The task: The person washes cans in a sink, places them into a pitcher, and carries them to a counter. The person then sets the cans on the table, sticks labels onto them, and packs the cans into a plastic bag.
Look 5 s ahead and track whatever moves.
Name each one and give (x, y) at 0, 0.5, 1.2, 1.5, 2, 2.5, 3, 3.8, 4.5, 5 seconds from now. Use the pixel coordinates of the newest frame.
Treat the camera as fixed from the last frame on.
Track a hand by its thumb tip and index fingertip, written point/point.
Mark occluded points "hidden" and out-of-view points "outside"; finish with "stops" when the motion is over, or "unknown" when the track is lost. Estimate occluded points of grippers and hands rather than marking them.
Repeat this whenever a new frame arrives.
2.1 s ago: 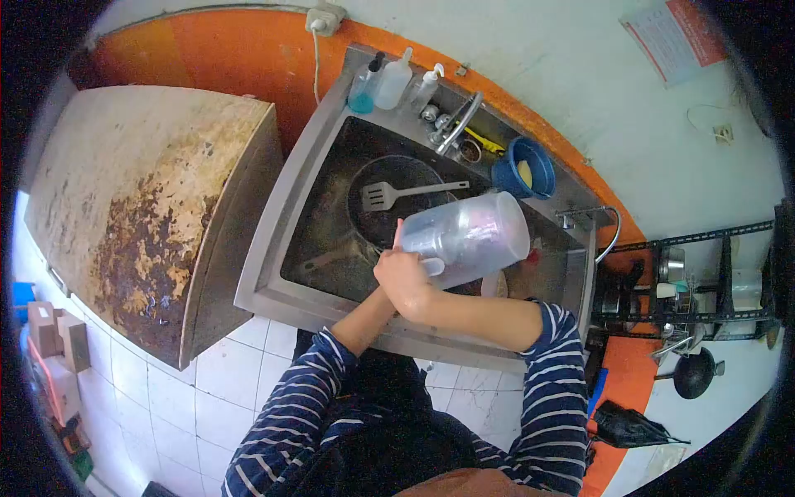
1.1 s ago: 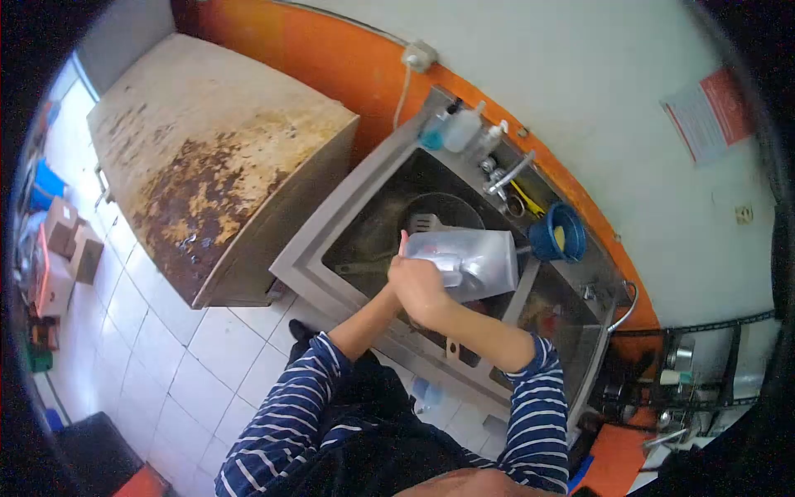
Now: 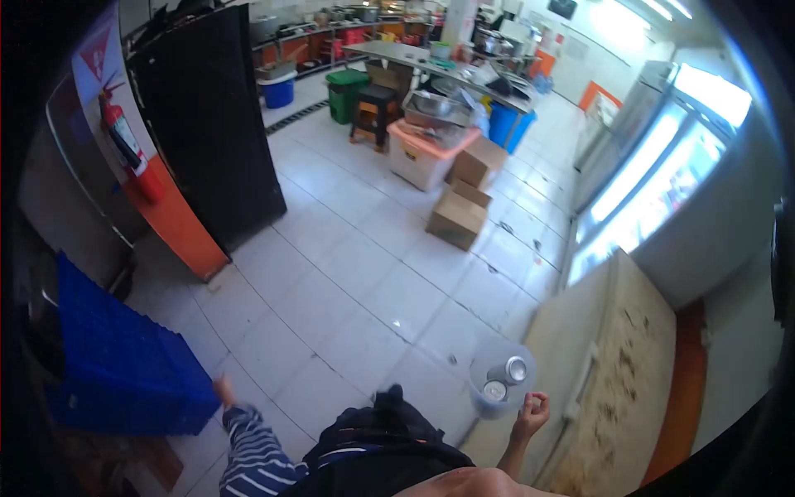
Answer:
clear plastic pitcher: (501, 376) (393, 146) (326, 74) (324, 60) (335, 42) (348, 33) (377, 29) (415, 34) (453, 34) (477, 36)
left hand: (225, 369)/(222, 371) (284, 262)/(276, 250) (274, 163)/(271, 169) (274, 130)/(271, 134) (282, 71)/(280, 73) (312, 55)/(310, 57) (321, 57)/(319, 59) (402, 35)/(402, 35) (423, 44)/(422, 45) (458, 43)/(458, 44)
right hand: (529, 394)/(532, 397) (420, 139)/(421, 142) (338, 70)/(339, 70) (333, 55)/(333, 55) (341, 38)/(342, 38) (351, 28)/(351, 29) (379, 26)/(379, 26) (418, 31)/(418, 31) (455, 31)/(455, 32) (478, 34)/(477, 34)

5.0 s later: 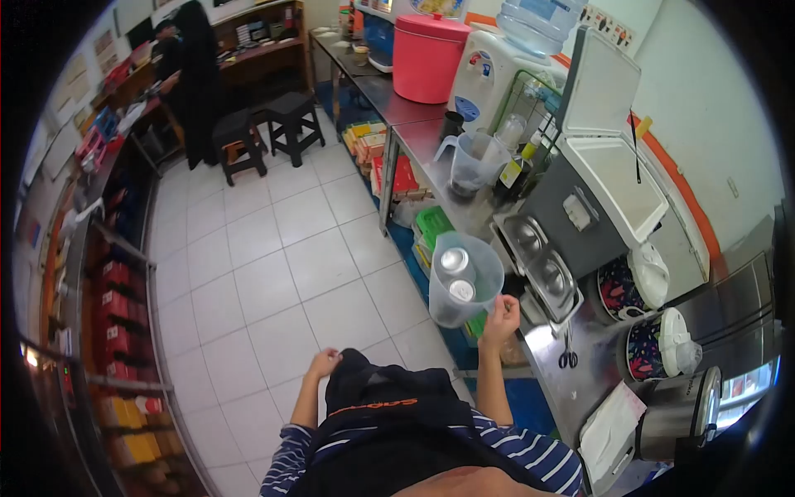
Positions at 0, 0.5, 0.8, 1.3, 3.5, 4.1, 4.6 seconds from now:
clear plastic pitcher: (463, 281) (425, 118) (445, 126) (448, 123) hidden hidden hidden
silver-topped drink can: hidden hidden hidden hidden (342, 52) (199, 118) (118, 188)
drink can with blue print: hidden hidden hidden hidden (222, 80) (118, 131) (80, 154)
dark drink can with silver top: hidden hidden hidden hidden (226, 94) (130, 140) (90, 162)
left hand: (341, 356)/(335, 352) (380, 126)/(382, 127) (430, 117)/(434, 116) (432, 96)/(438, 93) (256, 114)/(261, 109) (150, 149)/(150, 149) (101, 171)/(100, 174)
right hand: (500, 297)/(501, 301) (441, 127)/(444, 132) (428, 133)/(433, 135) (448, 121)/(449, 118) (353, 49)/(357, 53) (177, 111)/(180, 112) (105, 179)/(107, 173)

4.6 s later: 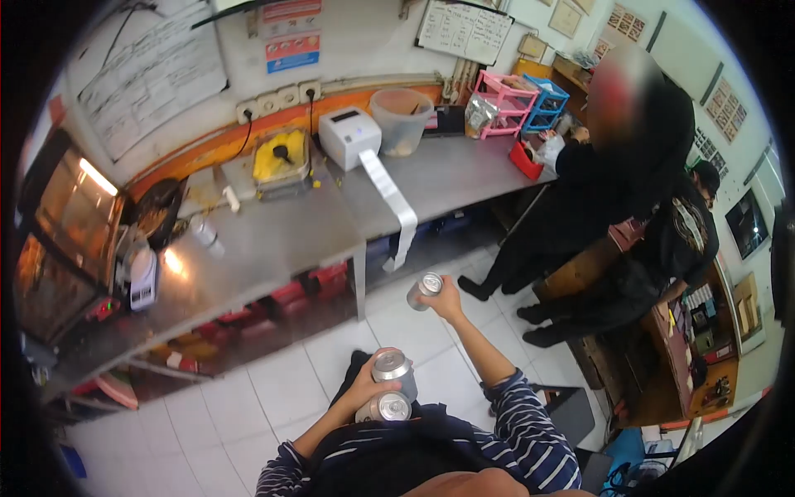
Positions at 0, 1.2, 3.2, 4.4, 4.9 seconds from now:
silver-topped drink can: (425, 291) (475, 150) stops
drink can with blue print: (394, 372) (439, 171) (468, 149) stops
dark drink can with silver top: (389, 409) (461, 180) (485, 159) stops
drink can with pink print: (204, 231) hidden hidden (472, 157) (472, 157)
left hand: (401, 388)/(400, 356) (455, 166)/(440, 160) unknown
right hand: (418, 301)/(439, 281) (475, 172)/(469, 158) unknown

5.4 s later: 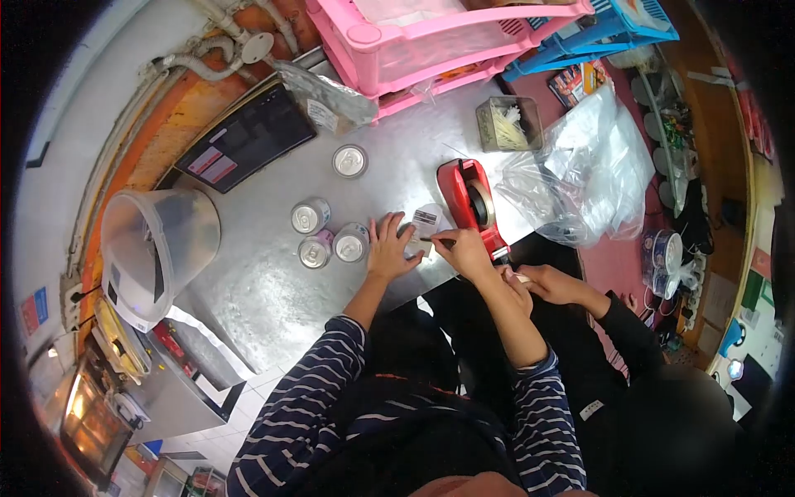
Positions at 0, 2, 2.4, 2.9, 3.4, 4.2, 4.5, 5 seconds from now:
dark drink can with silver top: (352, 244) (352, 244) (352, 244) (352, 244) (352, 244) (352, 251) (351, 243) (346, 266)
black pen: (439, 241) hidden hidden hidden hidden (465, 172) stops
long white label strip: (209, 338) (209, 338) (209, 338) (202, 349) (202, 354) (209, 362) stops
white sticker label: hidden hidden hidden hidden (178, 367) (368, 273) hidden hidden
left hand: (420, 254)/(412, 228) (315, 401)/(314, 386) (223, 383)/(222, 379) (203, 359)/(199, 356) (180, 361)/(177, 363) (357, 279)/(353, 242) (352, 265)/(350, 231) (336, 269)/(340, 245)
right hand: (437, 242)/(437, 237) (396, 359)/(392, 357) (209, 340)/(210, 333) (207, 351)/(207, 346) (208, 350)/(207, 345) (370, 270)/(375, 263) (390, 244)/(395, 239) (374, 277)/(388, 250)

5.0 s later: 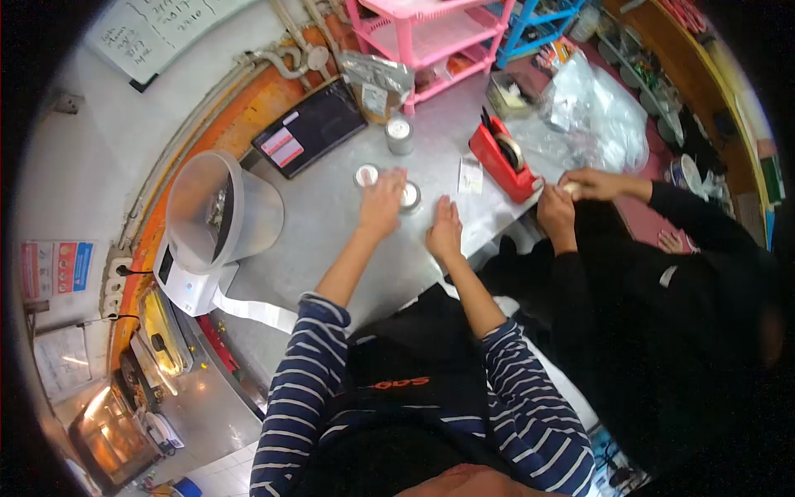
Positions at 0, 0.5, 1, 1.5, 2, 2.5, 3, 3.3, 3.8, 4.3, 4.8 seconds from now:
dark drink can with silver top: (407, 196) (400, 207) (414, 230) (413, 230) (410, 232) (408, 234) (416, 230) (433, 202) stops
white sticker label: hidden hidden hidden hidden hidden hidden (444, 245) (470, 243) (376, 229) hidden hidden
left hand: (398, 206)/(401, 171) (299, 354)/(280, 338) (318, 339)/(305, 322) (411, 247)/(411, 218) (412, 244)/(414, 216) (416, 246)/(415, 213) (427, 241)/(412, 217) (431, 210)/(420, 178) (374, 212)/(361, 185) (372, 227)/(364, 188) (328, 251)/(304, 225)
right hand: (432, 227)/(441, 196) (409, 217)/(402, 192) (428, 250)/(436, 208) (430, 241)/(427, 226) (430, 236)/(424, 240) (425, 239)/(421, 243) (453, 247)/(457, 245) (475, 247)/(481, 239) (380, 231)/(383, 230) (390, 223)/(396, 218) (392, 229)/(398, 206)

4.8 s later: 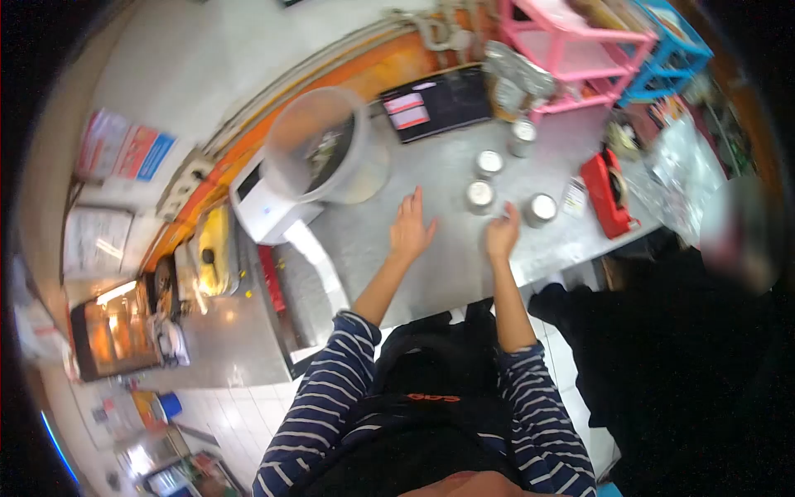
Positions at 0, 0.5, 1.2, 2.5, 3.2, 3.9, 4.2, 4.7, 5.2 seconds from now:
silver-topped drink can: (520, 138) (520, 138) (520, 138) (535, 127) (523, 144) stops
long white label strip: (319, 265) (320, 277) (317, 278) (350, 244) (320, 275) (327, 274) stops
white sticker label: hidden hidden hidden hidden hidden (279, 261) (434, 227) (527, 175) (503, 164)
left hand: (432, 221)/(418, 187) (343, 325)/(335, 308) (287, 258)/(283, 258) (526, 146)/(542, 128) (306, 256)/(301, 248) (287, 263)/(285, 267) (436, 245)/(432, 236) (504, 166)/(497, 143) (503, 150)/(501, 143)
right hand: (495, 222)/(508, 202) (319, 266)/(322, 257) (325, 265)/(325, 261) (548, 124)/(548, 125) (319, 244)/(320, 243) (320, 241)/(322, 240) (443, 231)/(444, 233) (536, 171)/(540, 169) (517, 162)/(523, 148)

